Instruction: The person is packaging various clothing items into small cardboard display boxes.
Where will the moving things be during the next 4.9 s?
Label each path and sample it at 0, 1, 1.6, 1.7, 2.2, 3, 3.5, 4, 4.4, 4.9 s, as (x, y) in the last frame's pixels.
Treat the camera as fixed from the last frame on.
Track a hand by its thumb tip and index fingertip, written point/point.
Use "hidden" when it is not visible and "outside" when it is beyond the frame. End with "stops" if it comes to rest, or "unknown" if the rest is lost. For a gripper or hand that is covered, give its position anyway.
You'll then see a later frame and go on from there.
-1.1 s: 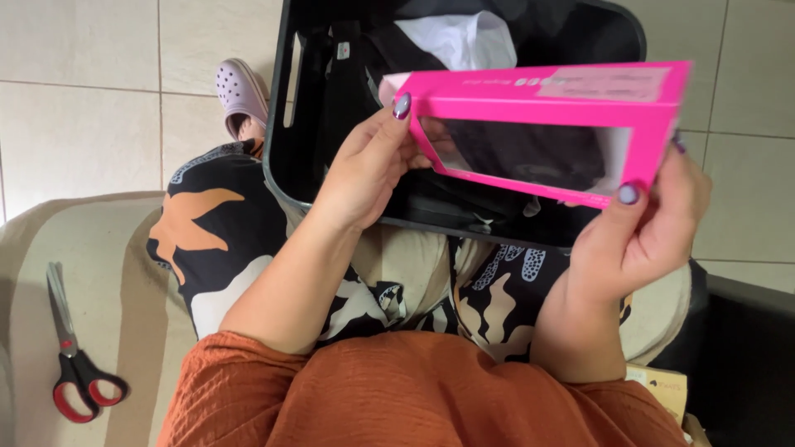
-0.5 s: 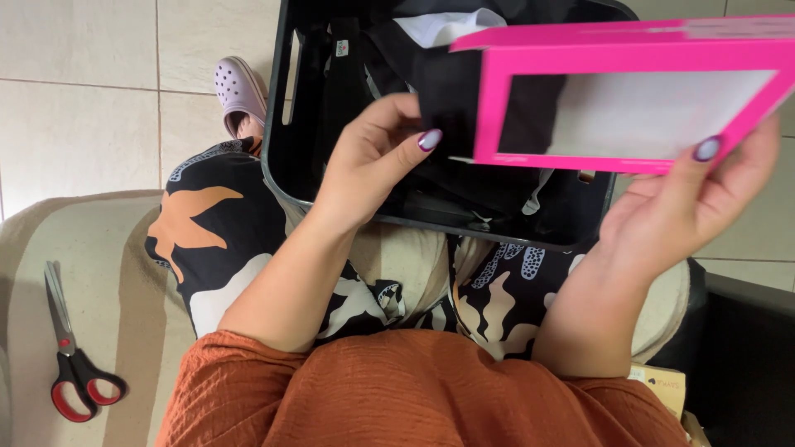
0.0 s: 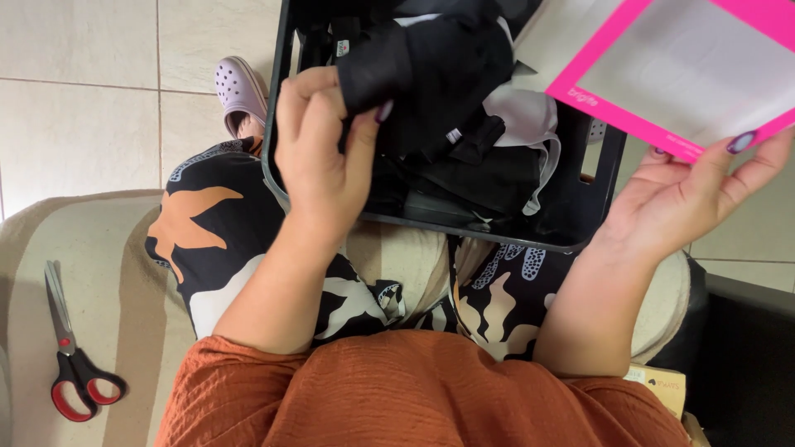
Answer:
pink cardboard display box: (683, 68) (701, 48) (576, 65) (493, 105) (462, 116) (455, 121) (469, 124) (457, 129) (464, 134) (459, 143)
black undergarment: (429, 75) (422, 83) (448, 74) stops
left hand: (363, 103)/(360, 101) (428, 53)/outside (445, 124)/(404, 60) (462, 130)/(445, 90) (433, 132)/(453, 121) (434, 132)/(455, 131) (499, 197)/(518, 188) (493, 206)/(515, 194) (500, 204)/(536, 195) (498, 215)/(517, 198)
right hand: (723, 134)/(781, 124) (697, 120)/(718, 106) (604, 150)/(697, 145) (572, 156)/(637, 158) (540, 189)/(575, 180) (554, 169)/(568, 205) (554, 182)/(577, 217) (580, 189)/(587, 223) (564, 203)/(593, 226) (561, 196)/(596, 214)

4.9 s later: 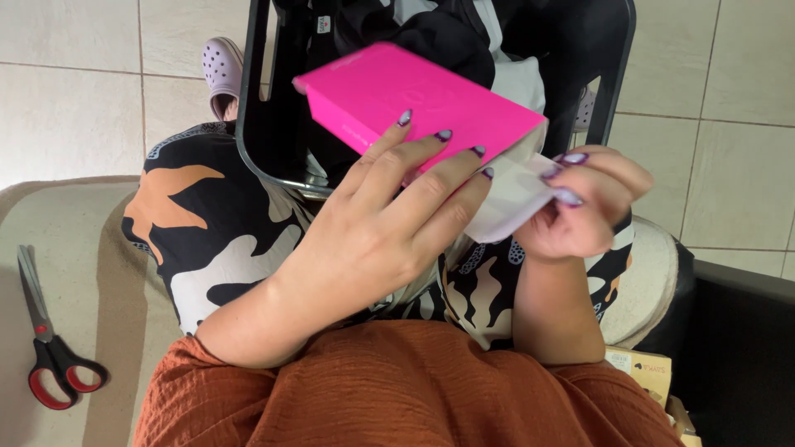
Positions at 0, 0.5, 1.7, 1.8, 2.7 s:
pink cardboard display box: (425, 122) (454, 119) (485, 217) (500, 223) (42, 254)
left hand: (463, 196)/(483, 177) (462, 211)/(452, 225) (373, 145)/(394, 145) (385, 157)/(392, 150) outside
right hand: (532, 178)/(566, 195) (519, 191)/(594, 191) (548, 227)/(541, 187) (559, 238)/(548, 184) (472, 156)/(483, 136)

